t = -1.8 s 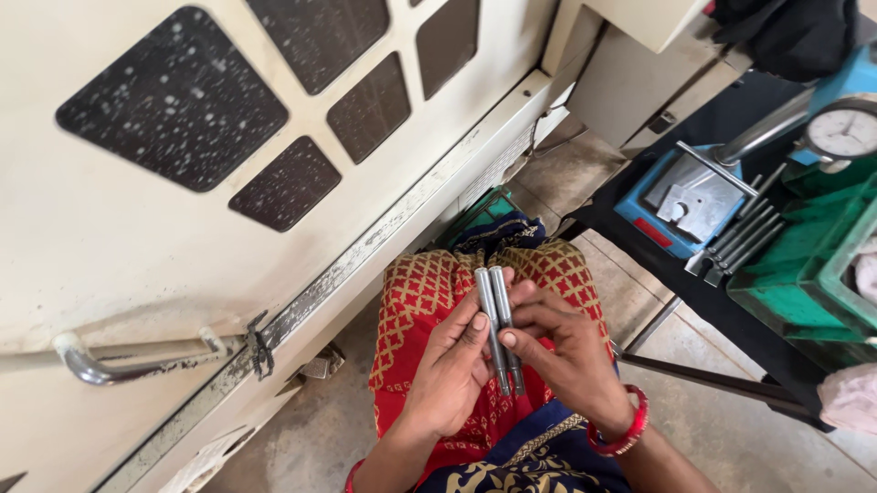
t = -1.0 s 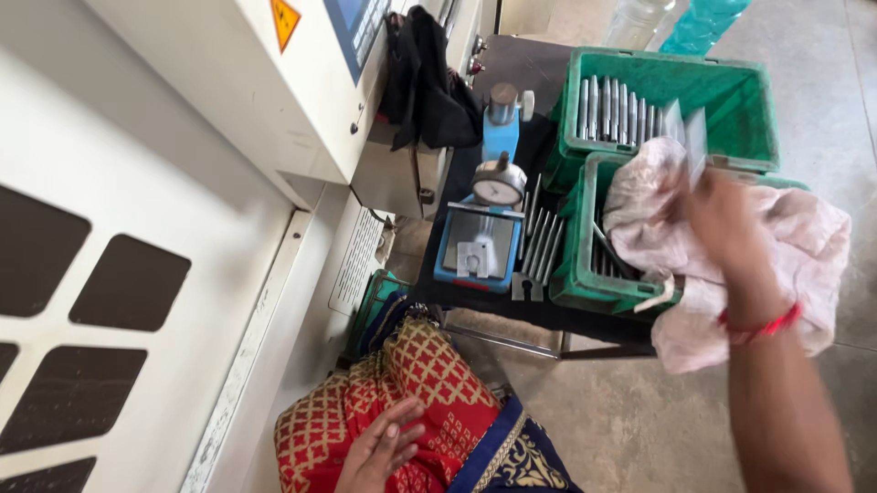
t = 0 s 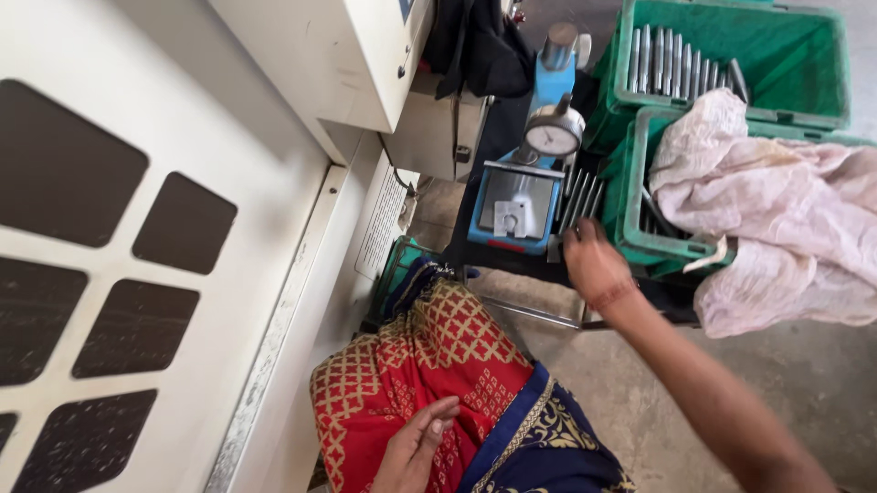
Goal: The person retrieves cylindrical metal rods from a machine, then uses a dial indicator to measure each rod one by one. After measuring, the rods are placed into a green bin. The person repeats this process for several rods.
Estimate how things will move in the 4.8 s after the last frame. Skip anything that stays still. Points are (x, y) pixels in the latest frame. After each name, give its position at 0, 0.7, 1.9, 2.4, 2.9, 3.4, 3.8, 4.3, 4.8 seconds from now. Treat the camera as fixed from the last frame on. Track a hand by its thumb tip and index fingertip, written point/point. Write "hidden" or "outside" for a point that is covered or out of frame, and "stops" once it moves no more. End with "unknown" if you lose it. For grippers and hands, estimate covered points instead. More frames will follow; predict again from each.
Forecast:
steel rod: (592, 203) (581, 191) hidden (433, 414) (369, 452) (372, 413) (435, 366) (510, 207) (512, 203)
steel rod: (584, 200) (572, 188) hidden (429, 418) (352, 450) (357, 407) (339, 412) (349, 434) (350, 440)
steel rod: (575, 200) (565, 187) hidden (425, 420) (354, 464) (357, 423) (341, 431) (350, 453) (351, 458)
square slotted metal gauge plate: (508, 218) (508, 218) (508, 218) (508, 218) (472, 214) stops
left hand: (436, 413)/(452, 396) (414, 440)/(429, 421) (421, 447)/(430, 423) (445, 412)/(451, 402) (360, 428)/(373, 413) (378, 388)/(386, 363) (357, 399)/(363, 375) (360, 415)/(369, 396) (364, 418)/(374, 401)
right hand: (571, 246)/(568, 233) (555, 221)/(555, 200) (567, 212)/(562, 209) (457, 390)/(443, 366) (468, 244)/(468, 217) (403, 392)/(400, 381) (445, 349)/(442, 356) (505, 221)/(508, 209) (505, 223)/(513, 213)

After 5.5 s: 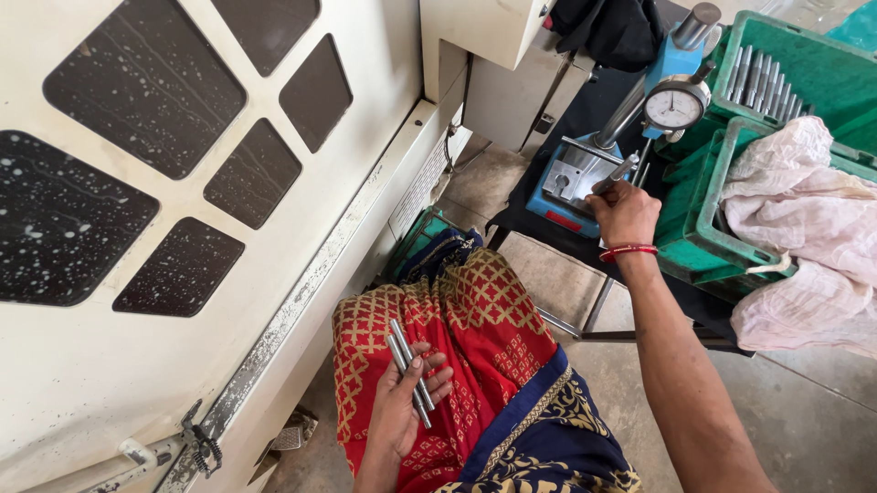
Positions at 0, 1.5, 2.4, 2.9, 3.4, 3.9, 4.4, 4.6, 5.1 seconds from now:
steel rod: (617, 173) (621, 157) (446, 339) (453, 359) (458, 362) (461, 362) stops
steel rod: (412, 364) (419, 366) (419, 332) (566, 243) (621, 190) (609, 190) (617, 164) stops
steel rod: (408, 382) (414, 382) (444, 356) (436, 361) (441, 362) (444, 361) stops
left hand: (415, 357)/(425, 346) (423, 358)/(431, 348) (427, 338)/(444, 327) (440, 344)/(451, 329) (447, 345)/(457, 330) stops
right hand: (590, 197)/(600, 193) (593, 182)/(606, 176) (446, 365)/(447, 344) (547, 263)/(543, 255) (593, 212)/(605, 203) (587, 205)/(602, 200) (590, 187)/(603, 181) stops

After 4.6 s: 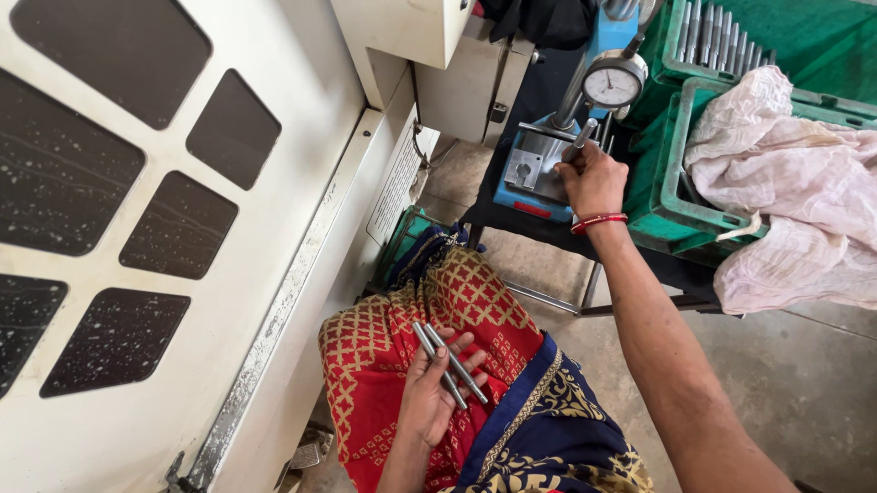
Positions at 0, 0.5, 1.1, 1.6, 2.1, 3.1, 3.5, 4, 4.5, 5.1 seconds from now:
steel rod: (456, 363) (458, 365) (460, 365) (461, 337) (449, 352) (434, 354) (431, 356) (432, 362) (433, 365) (459, 349)
steel rod: (581, 140) (577, 140) (575, 137) (474, 289) (458, 344) (441, 345) (437, 348) (438, 354) (439, 357) (466, 341)
steel rod: (440, 366) (442, 368) (444, 366) (445, 341) (493, 310) (584, 169) (588, 156) (586, 151) (587, 152) (636, 209)
left hand: (440, 348)/(451, 332) (443, 349)/(453, 333) (445, 349)/(455, 335) (435, 327)/(452, 310) (454, 332)/(456, 310) (436, 333)/(443, 313) (433, 337)/(439, 317) (433, 342)/(439, 322) (434, 345)/(441, 324) (458, 325)/(471, 310)
right hand: (559, 166)/(570, 159) (556, 164)/(568, 158) (553, 163)/(569, 153) (492, 322)/(491, 312) (500, 315)/(500, 303) (564, 191)/(576, 183) (566, 179)/(578, 172) (566, 174)/(578, 168) (564, 175)/(583, 164) (633, 209)/(617, 210)

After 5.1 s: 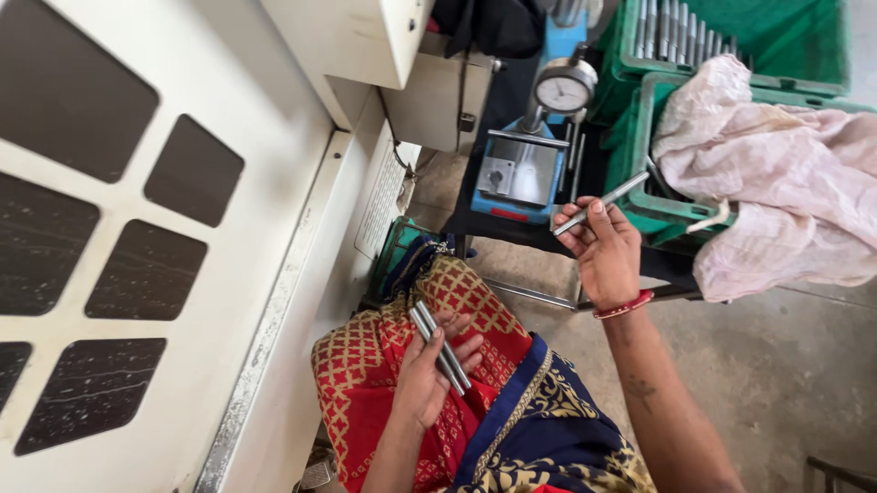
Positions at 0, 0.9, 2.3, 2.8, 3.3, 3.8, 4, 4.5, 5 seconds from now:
steel rod: (437, 352) (543, 290) (437, 359) (423, 356) (427, 357) (429, 370) (441, 390) (416, 375) (420, 376)
steel rod: (444, 344) (548, 280) (396, 360) (391, 374) (399, 370) (400, 371) (426, 399) (380, 392) (382, 408)
steel rod: (600, 203) (539, 284) (387, 376) (383, 392) (387, 389) (402, 400) (420, 411) (394, 374) (402, 379)
square slotted metal gauge plate: (496, 175) (501, 166) (359, 415) (352, 435) (365, 427) (361, 441) (370, 412) (360, 429) (355, 451)
left hand: (434, 329)/(447, 312) (492, 166)/(478, 149) (367, 370)/(383, 359) (358, 368)/(385, 372) (368, 368)/(395, 372) (374, 373)/(401, 382) (368, 369)/(390, 373) (364, 368)/(388, 378) (362, 377)/(391, 391)
right hand: (597, 203)/(582, 205) (535, 302)/(532, 296) (409, 381)/(406, 375) (407, 395)/(406, 377) (407, 396)/(409, 391) (413, 426)/(426, 391) (417, 420)/(432, 406) (401, 394)/(403, 391) (404, 403)/(420, 407)

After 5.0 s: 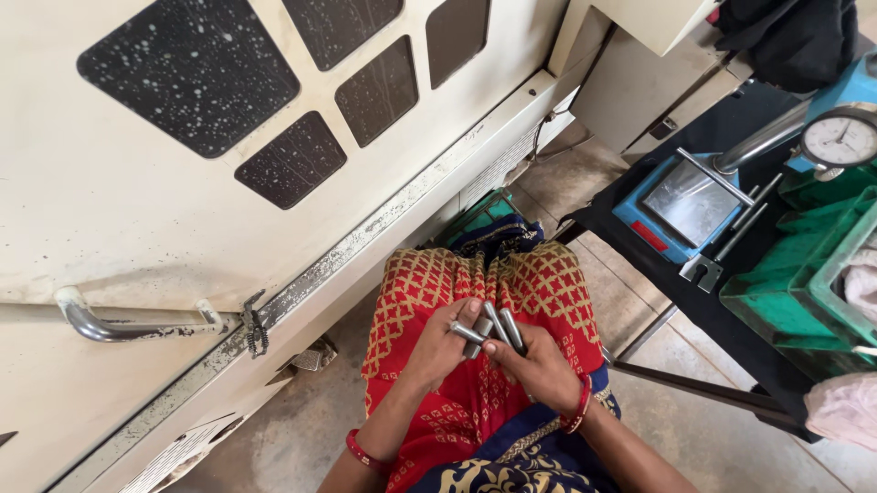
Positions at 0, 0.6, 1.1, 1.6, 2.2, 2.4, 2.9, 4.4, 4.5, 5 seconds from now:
steel rod: (513, 331) (509, 349) (506, 356) (492, 344) (476, 330) (467, 308) (465, 320) (532, 338) (546, 338) (600, 348)
steel rod: (469, 334) (483, 335) (482, 344) (482, 311) (508, 303) (508, 307) (506, 305) (557, 332) (571, 340) (622, 364)
steel rod: (496, 323) (501, 350) (498, 359) (498, 332) (498, 301) (495, 317) (501, 321) (547, 344) (560, 345) hidden
square slotted metal gauge plate: (477, 338) (486, 327) (458, 320) (489, 351) (453, 333) (461, 334) (463, 325) (541, 330) (558, 329) (614, 336)
left hand: (474, 297)/(484, 325) (483, 293)/(486, 316) (456, 286)/(463, 317) (505, 314)/(484, 336) (453, 291)/(459, 314) (447, 295)/(464, 316) (454, 301)/(471, 309) (556, 300)/(547, 323) (575, 302)/(562, 324) (637, 303)/(616, 330)
right hand: (488, 343)/(494, 356) (472, 359)/(506, 347) (475, 345)/(494, 349) (487, 344)/(500, 323) (491, 332)/(497, 320) (484, 331)/(496, 315) (488, 335)/(486, 322) (518, 352)/(537, 359) (533, 353)/(551, 353) (586, 354)/(611, 357)

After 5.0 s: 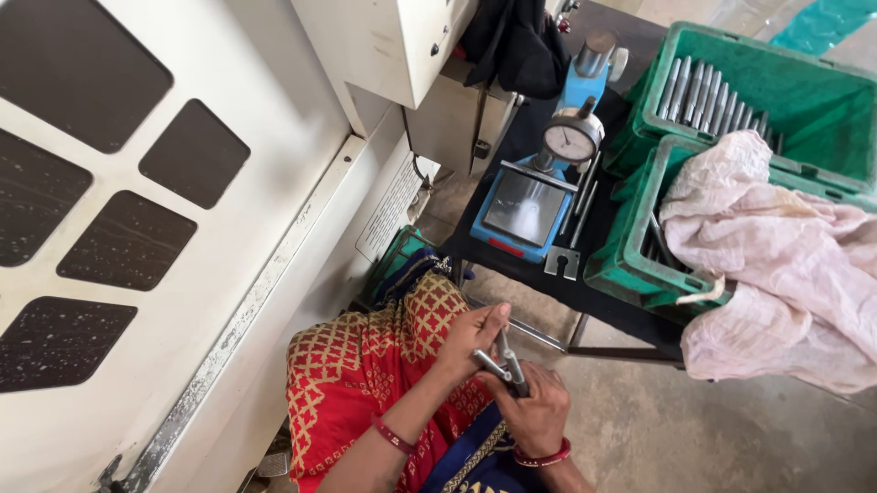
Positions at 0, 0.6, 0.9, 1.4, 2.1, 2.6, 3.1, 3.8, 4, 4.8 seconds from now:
steel rod: (492, 366) (498, 367) (517, 349) (521, 344) (395, 407) (331, 481) outside outside outside outside
steel rod: (515, 373) (517, 362) (537, 346) (540, 328) (410, 357) (374, 445) outside outside (345, 487) outside
steel rod: hidden hidden hidden (529, 339) (412, 409) (338, 469) outside outside outside outside
square slotted metal gauge plate: (502, 346) (500, 327) (500, 246) (511, 216) stops
left hand: (504, 309)/(503, 339) (509, 306)/(503, 323) (494, 243)/(492, 237) (488, 273)/(491, 273) (386, 396)/(398, 375) (335, 475)/(337, 435) outside outside outside outside
right hand: (481, 380)/(505, 370) (491, 373)/(513, 384) (508, 355)/(518, 377) (520, 343)/(508, 340) (415, 387)/(404, 362) (380, 481)/(371, 450) outside/(373, 481) outside outside/(355, 470) outside

